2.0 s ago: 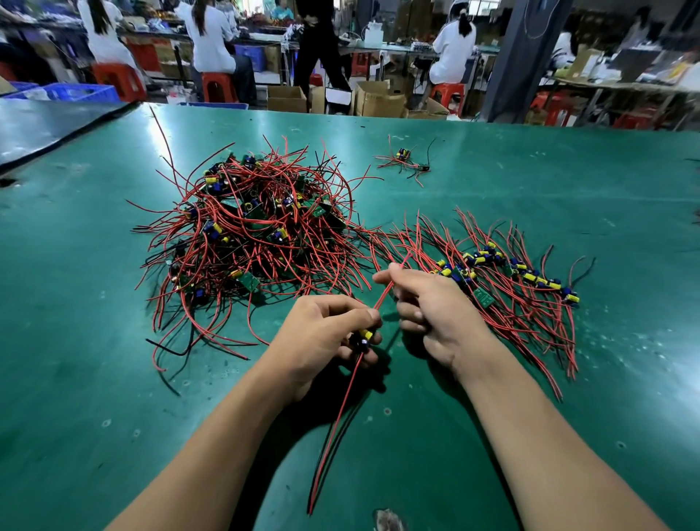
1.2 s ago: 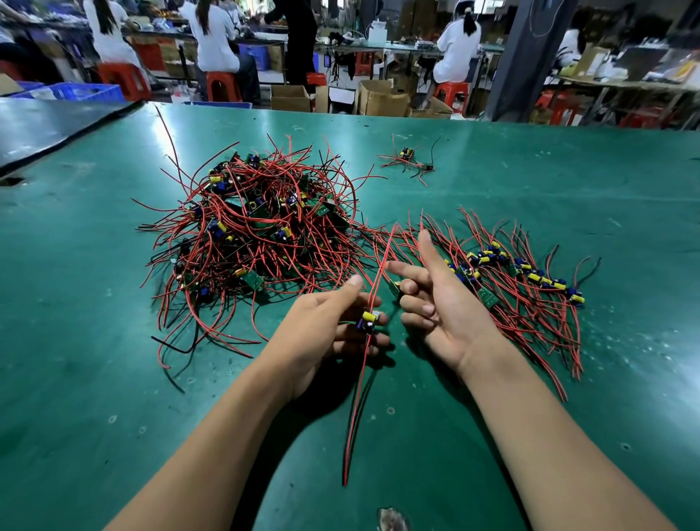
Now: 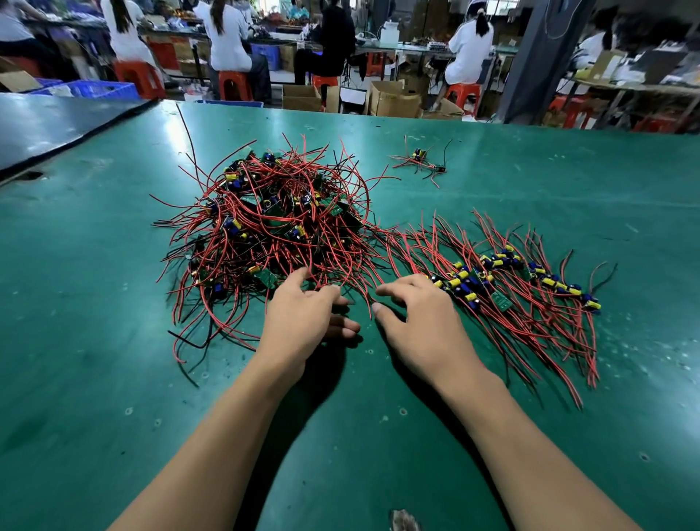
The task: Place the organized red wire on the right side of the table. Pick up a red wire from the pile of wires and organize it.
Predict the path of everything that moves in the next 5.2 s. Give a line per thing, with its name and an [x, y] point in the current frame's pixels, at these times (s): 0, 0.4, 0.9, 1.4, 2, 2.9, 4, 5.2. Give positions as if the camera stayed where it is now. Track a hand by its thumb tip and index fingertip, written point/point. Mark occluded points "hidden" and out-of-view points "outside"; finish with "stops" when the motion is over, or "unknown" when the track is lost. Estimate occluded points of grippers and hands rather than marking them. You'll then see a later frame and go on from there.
small circuit board with red wires: [267, 278] [267, 278] [267, 278] hidden hidden hidden [366, 307] [399, 274]
left hand: [334, 291]/[319, 272] [354, 302]/[359, 316] [323, 279]/[303, 260] [311, 276]/[291, 259] [284, 260]/[300, 265] [280, 280]/[264, 254] [345, 281]/[348, 266] [361, 273]/[378, 285]
right hand: [377, 302]/[378, 287] [384, 294]/[386, 280] [390, 293]/[393, 282] [373, 298]/[372, 290] [376, 296]/[373, 293] [377, 297]/[375, 293] [352, 319]/[350, 291] [397, 261]/[381, 261]

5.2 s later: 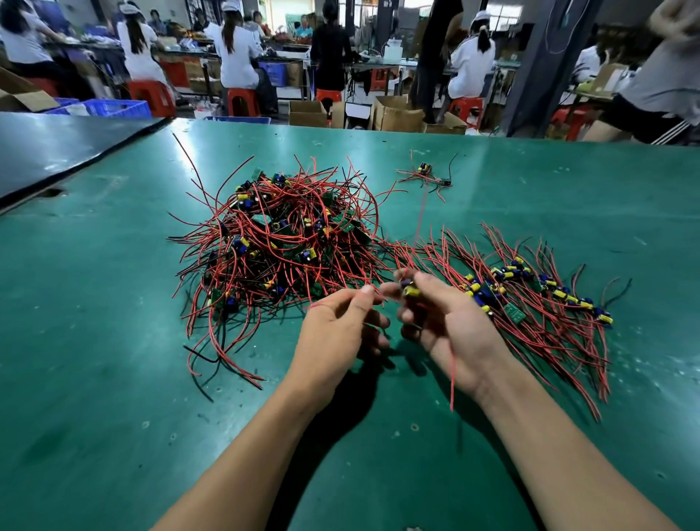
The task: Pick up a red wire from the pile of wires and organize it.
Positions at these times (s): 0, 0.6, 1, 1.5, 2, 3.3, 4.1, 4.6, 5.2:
small circuit board with red wires: [410, 289] [395, 296] [375, 295] [399, 309] [404, 313] [403, 350] [392, 343] [385, 348] [369, 330]
left hand: [373, 288]/[390, 301] [406, 312]/[398, 298] [382, 300]/[376, 300] [397, 314]/[393, 312] [404, 322]/[400, 315] [396, 332]/[400, 337] [397, 330]/[405, 336] [396, 317]/[405, 330] [385, 306]/[396, 319]
right hand: [408, 277]/[392, 277] [392, 280]/[389, 285] [381, 291]/[377, 292] [395, 282]/[375, 289] [409, 277]/[399, 283] [380, 305]/[389, 319] [401, 281]/[409, 293] [406, 283]/[407, 292] [398, 285]/[403, 285]

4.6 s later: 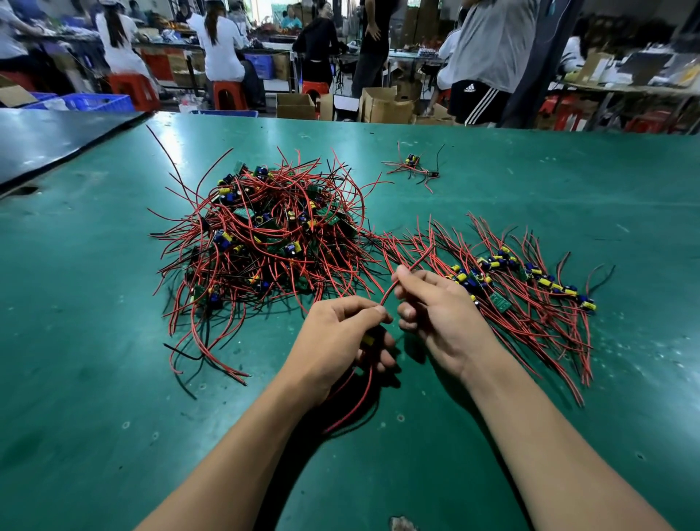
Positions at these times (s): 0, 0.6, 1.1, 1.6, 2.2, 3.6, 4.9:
small circuit board with red wires: [370, 339] [353, 322] [362, 334] [365, 339] [366, 344] [358, 267] [372, 314]
left hand: [380, 309]/[389, 321] [368, 297]/[379, 310] [377, 307]/[386, 321] [378, 313]/[387, 328] [388, 321]/[391, 338] [353, 275]/[348, 259] [374, 302]/[386, 306]
right hand: [390, 274]/[392, 283] [381, 276]/[386, 275] [423, 253]/[422, 266] [382, 277]/[376, 294] [434, 256]/[438, 274] [382, 260]/[368, 286] [382, 277]/[379, 286]

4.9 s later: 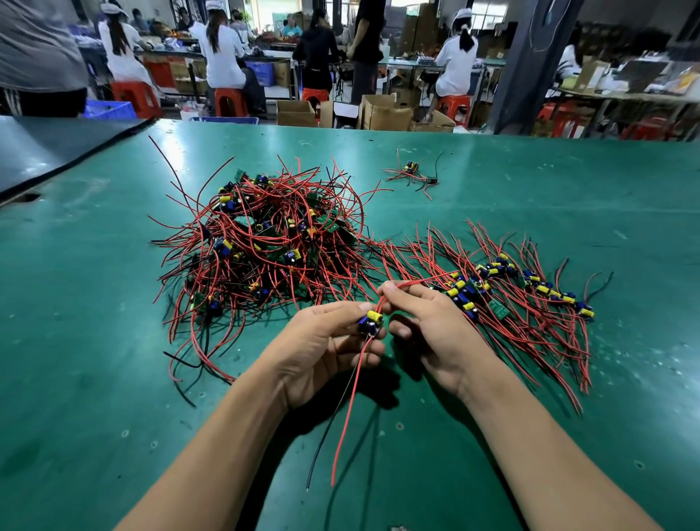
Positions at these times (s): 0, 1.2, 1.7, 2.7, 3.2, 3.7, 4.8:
small circuit board with red wires: [371, 323] [367, 352] [368, 342] [366, 351] [362, 355] [365, 358] [358, 356]
left hand: [372, 311]/[384, 315] [375, 330]/[384, 336] [372, 321]/[384, 331] [380, 324]/[385, 335] [386, 325]/[380, 341] [387, 328]/[386, 343] [384, 333]/[385, 348]
right hand: [380, 285]/[378, 294] [382, 299]/[365, 300] [362, 306]/[350, 310] [383, 287]/[373, 296] [409, 275]/[395, 286] [425, 263]/[406, 267] [413, 272]/[405, 294]

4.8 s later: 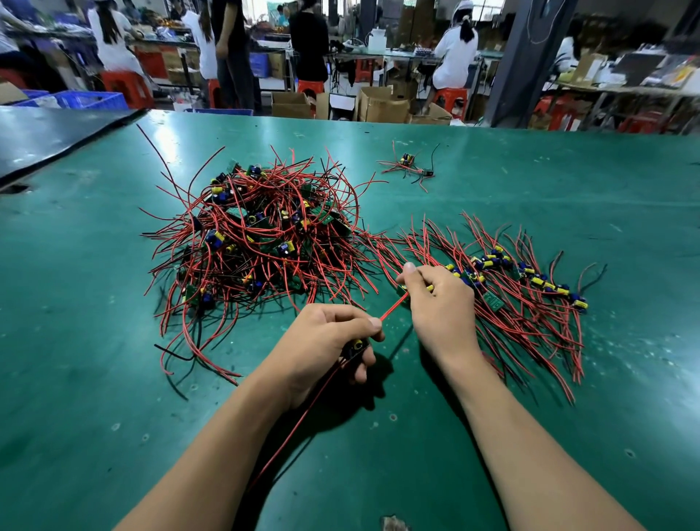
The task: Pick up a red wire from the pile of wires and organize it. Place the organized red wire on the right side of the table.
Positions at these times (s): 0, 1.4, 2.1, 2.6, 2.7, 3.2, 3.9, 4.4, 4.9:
small circuit board with red wires: [353, 348] [381, 296] hidden hidden hidden hidden hidden hidden hidden
small circuit board with red wires: [285, 247] [285, 247] [285, 247] [334, 264] [351, 269] [395, 261] [354, 286] [377, 297] [377, 316]
left hand: [379, 324]/[381, 339] [332, 261]/[370, 277] [304, 283]/[301, 282] [351, 291]/[354, 304] [370, 300]/[370, 315] [384, 333]/[385, 334] [354, 280]/[374, 286] [375, 292]/[394, 298] [383, 304]/[399, 310]
right hand: [410, 264]/[402, 286] [371, 302]/[369, 273] [367, 307]/[373, 289] [371, 300]/[377, 272] [366, 306]/[373, 267] [367, 267]/[375, 244] [366, 307]/[342, 273] [370, 269]/[359, 265] [373, 275]/[383, 280]

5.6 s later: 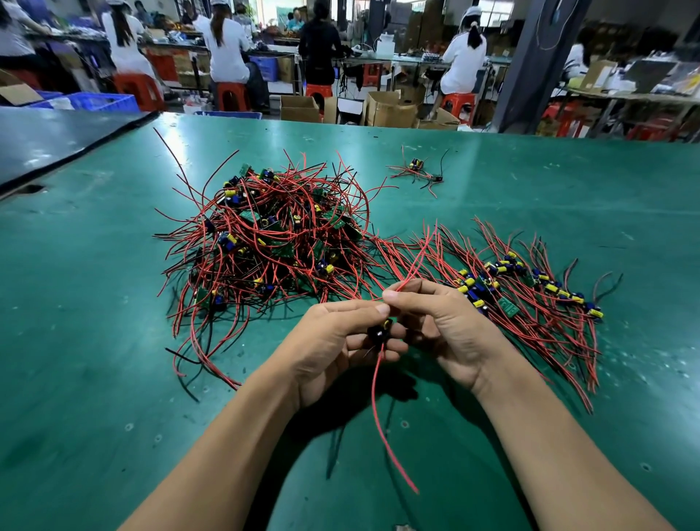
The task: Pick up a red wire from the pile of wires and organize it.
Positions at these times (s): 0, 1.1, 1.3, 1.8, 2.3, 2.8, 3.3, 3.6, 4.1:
small circuit board with red wires: [380, 332] [368, 341] [373, 347] [367, 347] [371, 357] [365, 348] [360, 344] [366, 351] [366, 355]
left hand: [392, 317]/[401, 315] [386, 325]/[390, 325] [394, 329]/[397, 332] [386, 320]/[391, 328] [397, 337]/[397, 347] [389, 323]/[394, 331] [385, 323]/[389, 331] [393, 331]/[394, 341] [391, 337]/[396, 343]
right hand: [382, 299]/[390, 295] [377, 291]/[376, 309] [392, 277]/[408, 300] [374, 296]/[372, 315] [428, 267]/[415, 287] [418, 262]/[400, 280] [386, 279]/[377, 301] [418, 265]/[406, 284] [433, 265]/[439, 282]

